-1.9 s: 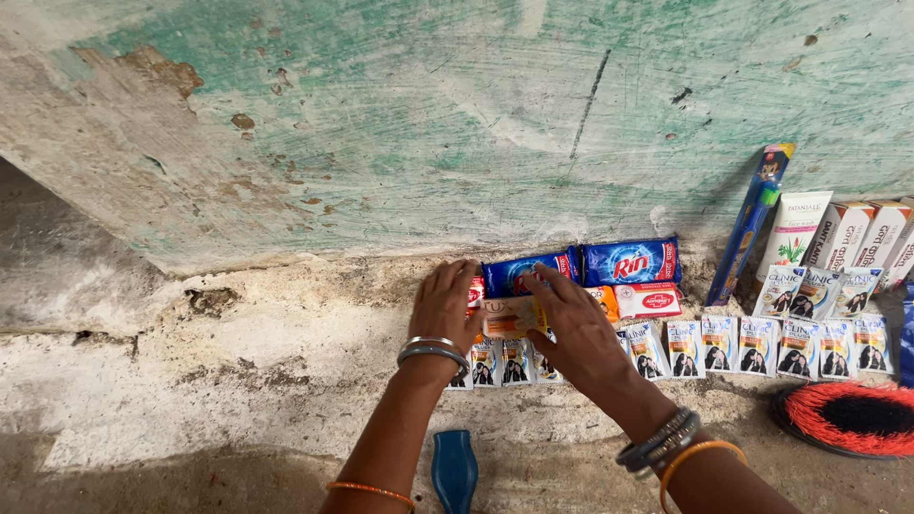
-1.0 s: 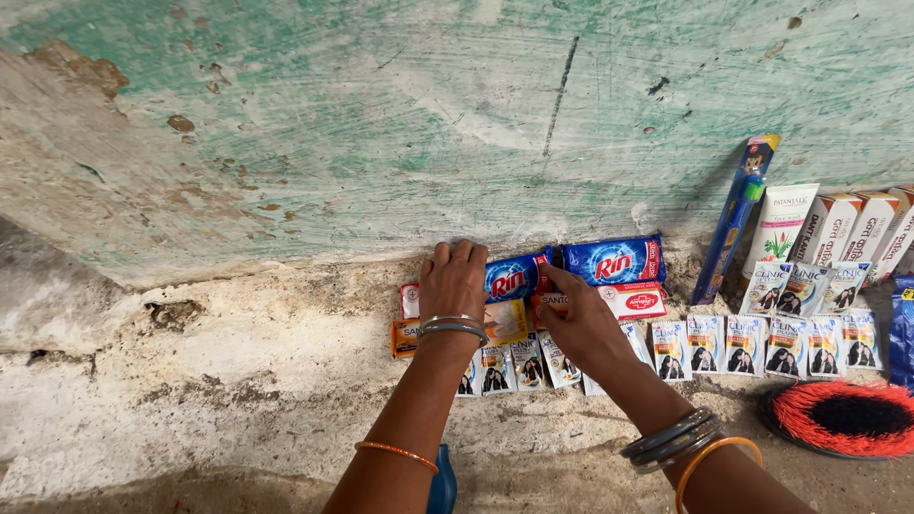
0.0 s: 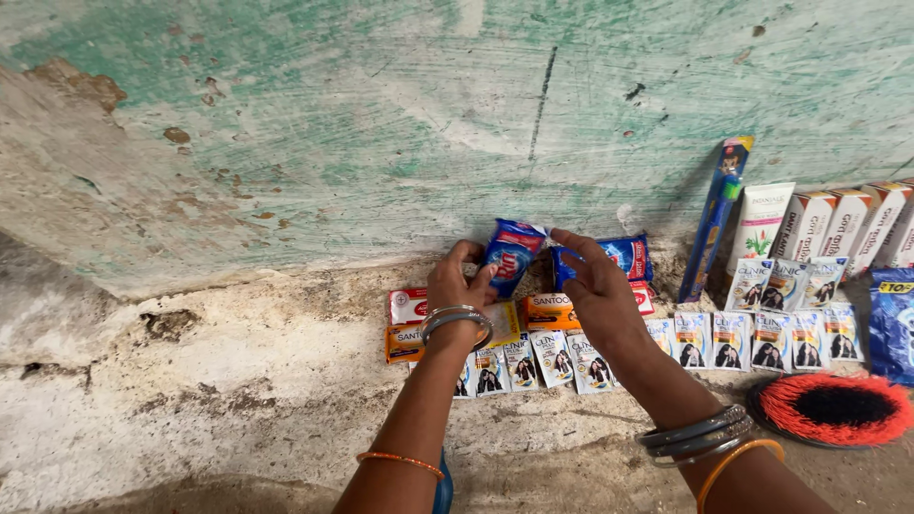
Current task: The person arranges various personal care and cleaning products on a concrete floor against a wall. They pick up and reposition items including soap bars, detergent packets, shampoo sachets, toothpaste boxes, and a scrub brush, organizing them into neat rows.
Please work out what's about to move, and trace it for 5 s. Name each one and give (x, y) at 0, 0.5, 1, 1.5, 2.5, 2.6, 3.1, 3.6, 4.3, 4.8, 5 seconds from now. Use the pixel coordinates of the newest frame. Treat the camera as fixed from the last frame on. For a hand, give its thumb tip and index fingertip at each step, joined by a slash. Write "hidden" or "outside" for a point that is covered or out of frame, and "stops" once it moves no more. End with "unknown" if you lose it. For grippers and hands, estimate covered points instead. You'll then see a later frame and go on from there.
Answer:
blue Rin detergent bar: (508, 258) (529, 256) stops
white Patanjali face wash tube: (760, 226) (760, 226) (760, 226) (760, 226) (760, 226) (760, 226) (760, 226) (753, 217) (740, 216) (827, 184) (761, 191)
left hand: (495, 267)/(481, 254) (518, 276)/(503, 268) (595, 264)/(602, 226) (600, 260)/(604, 235) (593, 249)/(590, 219) (593, 245)/(588, 221) (652, 269)/(668, 211) (723, 274)/(721, 216) (717, 254)/(702, 199) (776, 259)/(778, 159) (712, 260)/(722, 166)
right hand: (567, 288)/(555, 238) (561, 304)/(553, 248) (626, 294)/(647, 252) (626, 292)/(634, 255) (623, 304)/(618, 248) (618, 304)/(614, 247) (696, 290)/(682, 241) (790, 270)/(784, 211) (763, 263)/(748, 210) (867, 259)/(861, 178) (797, 274)/(796, 186)

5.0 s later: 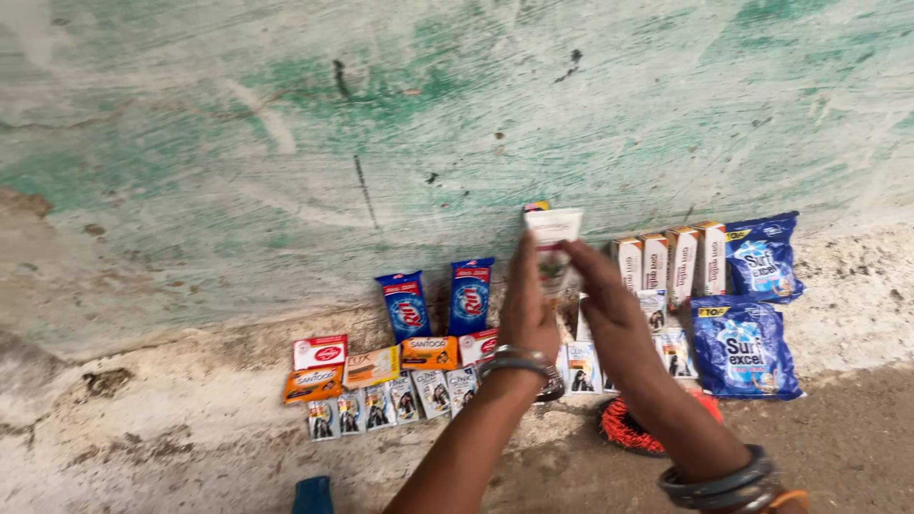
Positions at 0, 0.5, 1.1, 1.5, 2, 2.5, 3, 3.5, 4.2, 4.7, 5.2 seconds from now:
blue Rin detergent bar: (470, 296) (470, 296) (470, 296) (470, 296) (470, 296) (470, 296) (470, 296) (470, 296) (498, 274) (549, 286) (546, 283)
white Patanjali face wash tube: (553, 248) (380, 293) (370, 304) stops
blue toothbrush pack: (536, 208) (536, 208) (536, 208) (536, 208) (552, 257) (614, 237) (602, 240) (599, 250) stops
left hand: (542, 301)/(526, 231) (373, 338)/(361, 275) (365, 343)/(353, 288) (425, 326)/(420, 273) (537, 312)/(538, 266) (567, 305)/(570, 251) (586, 298)/(586, 247) (544, 306)/(539, 246) (482, 320)/(473, 261) (530, 321)/(522, 271) (433, 329)/(417, 271)
right hand: (582, 310)/(564, 245) (414, 347)/(389, 286) (395, 343)/(373, 299) (493, 330)/(469, 283) (556, 283)/(558, 270) (615, 257)/(614, 252) (605, 270)/(607, 263) (593, 272)/(597, 247) (523, 314)/(516, 262) (567, 325)/(567, 272) (495, 327)/(484, 271)

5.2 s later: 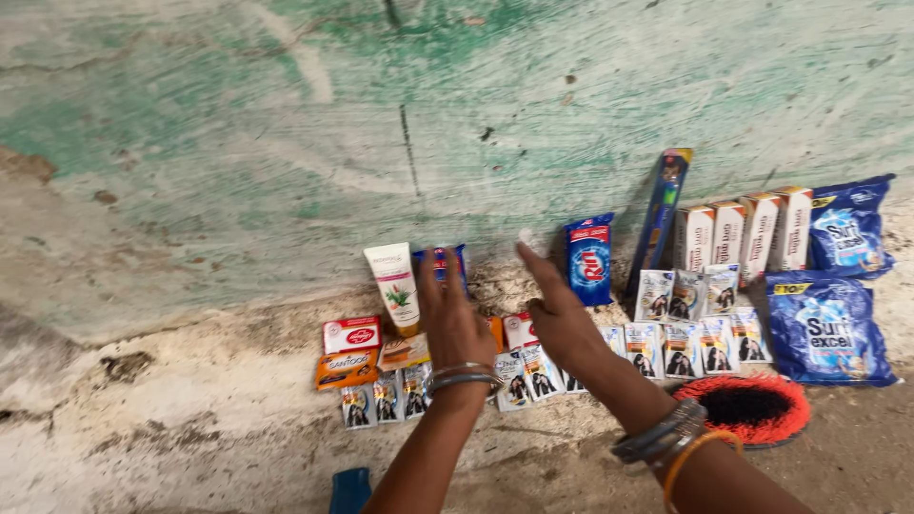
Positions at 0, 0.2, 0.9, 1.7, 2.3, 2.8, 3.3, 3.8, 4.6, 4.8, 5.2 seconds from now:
blue Rin detergent bar: (443, 271) (441, 279) (509, 258) (529, 266) stops
white Patanjali face wash tube: (394, 287) (394, 287) (394, 287) (366, 333) (358, 326) (349, 313) (417, 275) (450, 271) (418, 293) stops
cream and gold Lux soap bar: (404, 351) (404, 351) (404, 351) (404, 351) (404, 351) (404, 351) (404, 351) (404, 351) (409, 393) (398, 396) (387, 333)
left hand: (462, 311)/(445, 246) (454, 323)/(420, 265) (502, 303)/(482, 238) (416, 343)/(385, 306) (368, 331)/(354, 325) (366, 316)/(369, 309) (441, 304)/(429, 260) (465, 311)/(445, 261) (423, 383)/(384, 350) (416, 394)/(391, 371) (396, 351)/(385, 310)
right hand: (532, 307)/(520, 245) (487, 313)/(475, 260) (542, 300)/(531, 244) (472, 336)/(436, 284) (395, 342)/(380, 300) (383, 347)/(381, 294) (472, 325)/(456, 257) (491, 312)/(488, 257) (459, 405)/(433, 356) (446, 428)/(423, 378) (447, 374)/(422, 325)

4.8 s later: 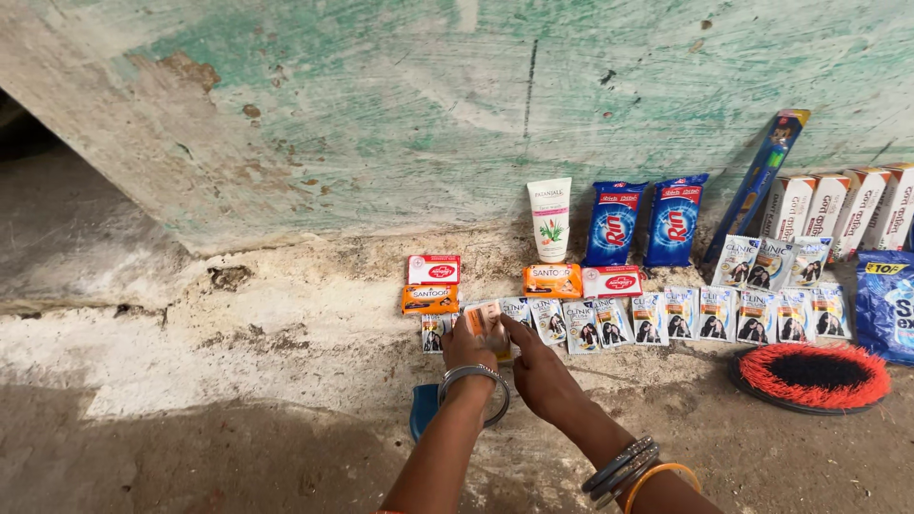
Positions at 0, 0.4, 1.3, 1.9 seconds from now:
cream and gold Lux soap bar: (486, 324) (489, 260) (491, 228) (515, 240)
left hand: (485, 336)/(462, 313) (478, 290)/(470, 251) (487, 281)/(480, 225) (508, 269)/(501, 223)
right hand: (521, 363)/(503, 316) (528, 314)/(510, 265) (517, 274)/(505, 229) (548, 278)/(538, 227)

